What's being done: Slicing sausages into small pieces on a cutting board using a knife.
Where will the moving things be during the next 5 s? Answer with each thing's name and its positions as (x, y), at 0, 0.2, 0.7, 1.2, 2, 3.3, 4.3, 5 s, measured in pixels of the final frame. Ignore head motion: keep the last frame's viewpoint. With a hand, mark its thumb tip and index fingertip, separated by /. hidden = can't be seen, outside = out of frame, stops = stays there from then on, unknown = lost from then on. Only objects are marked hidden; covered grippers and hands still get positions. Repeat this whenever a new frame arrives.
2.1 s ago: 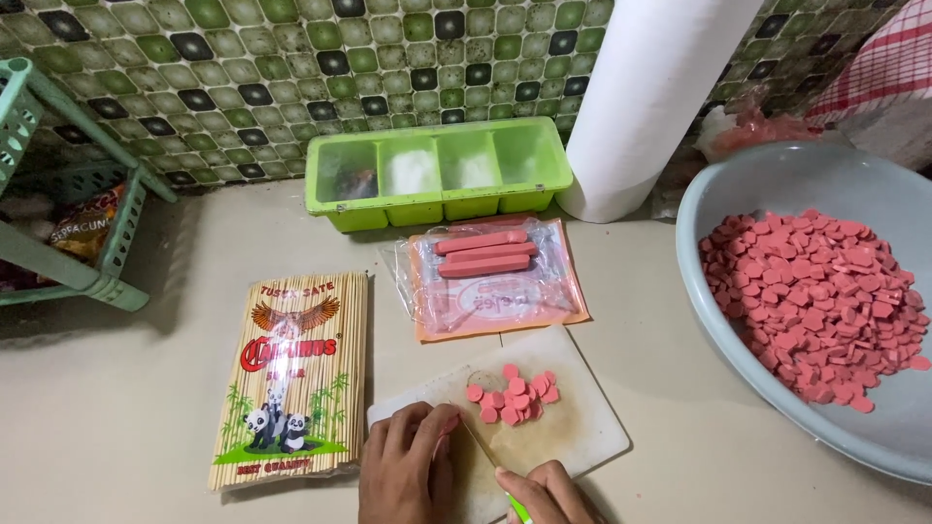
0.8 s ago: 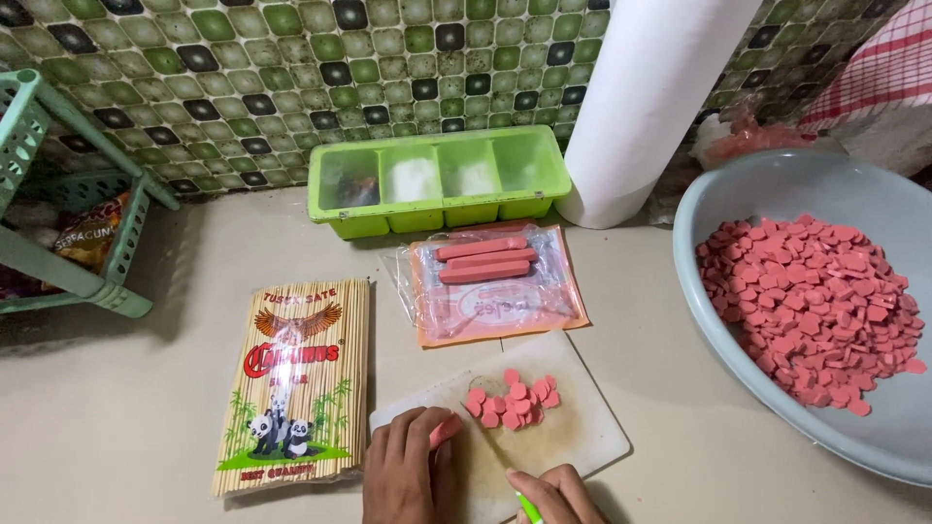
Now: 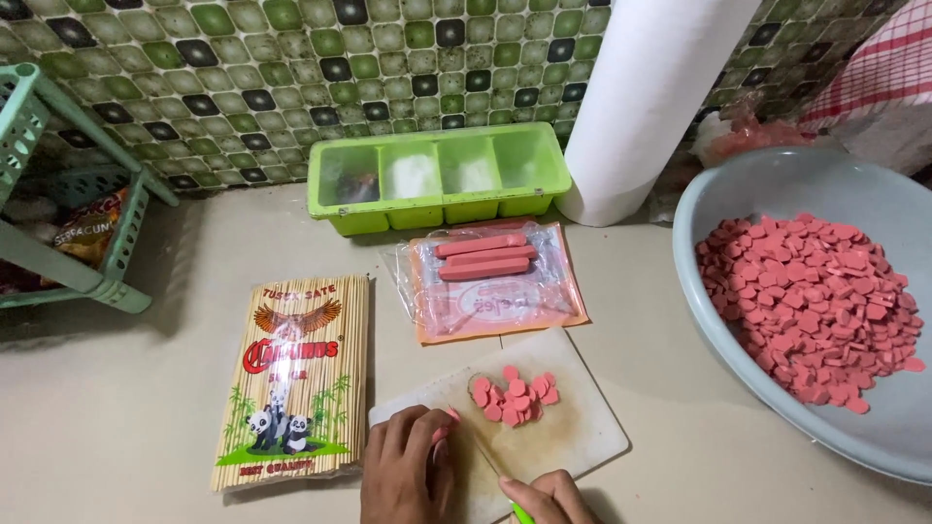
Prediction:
green-handled knife: (499, 475) (497, 477) (496, 475) (496, 472) (503, 468) (513, 465) (538, 452) (499, 469)
right hand: (520, 507)/(499, 480) (521, 505)/(497, 483) (533, 507)/(498, 478) (544, 509)/(499, 478) (540, 519)/(504, 474) (546, 509)/(514, 469) (568, 516)/(542, 456) (530, 510)/(503, 473)

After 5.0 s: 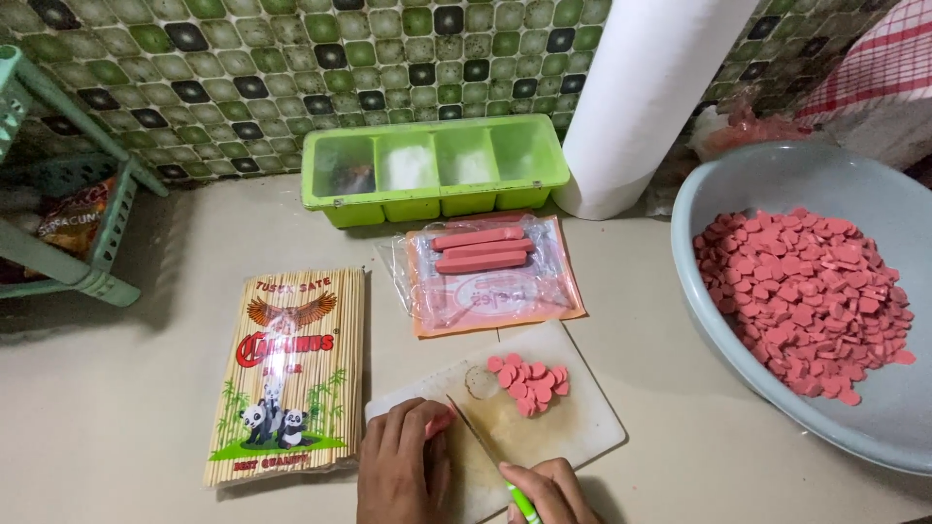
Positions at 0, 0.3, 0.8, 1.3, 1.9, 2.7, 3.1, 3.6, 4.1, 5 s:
green-handled knife: (497, 461) (490, 461) (489, 466) (489, 467) (488, 465) (488, 464) (495, 463) (515, 453) (545, 440) (504, 466)
right hand: (527, 502)/(500, 465) (519, 506)/(495, 466) (515, 503)/(489, 469) (520, 514)/(486, 472) (517, 512)/(486, 472) (527, 516)/(487, 473) (516, 513)/(499, 464) (540, 494)/(527, 454) (564, 484)/(570, 436) (534, 503)/(511, 470)

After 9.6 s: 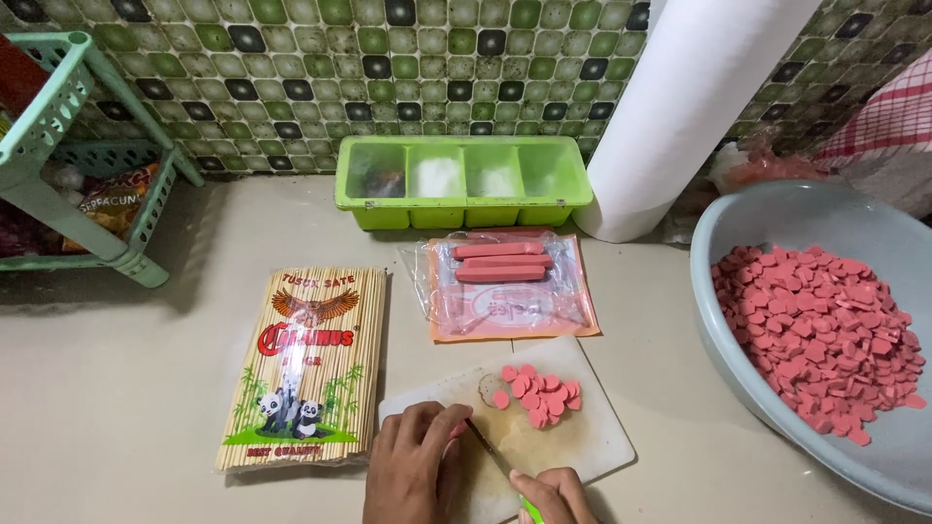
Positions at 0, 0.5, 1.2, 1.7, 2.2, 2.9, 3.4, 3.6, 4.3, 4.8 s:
left hand: (455, 440)/(467, 413) (456, 440)/(468, 412) (463, 456)/(493, 401) (446, 449)/(456, 425) (449, 448)/(456, 424) (450, 451)/(457, 424) (449, 451)/(452, 428) (448, 452)/(452, 429) (444, 460)/(455, 433) (461, 440)/(457, 411)
right hand: (535, 513)/(507, 477) (543, 513)/(515, 479) (545, 504)/(527, 473) (528, 508)/(518, 483) (519, 505)/(512, 486) (521, 506)/(509, 490) (522, 505)/(507, 495) (512, 501)/(518, 512) (543, 506)/(508, 484) (542, 514)/(520, 483)

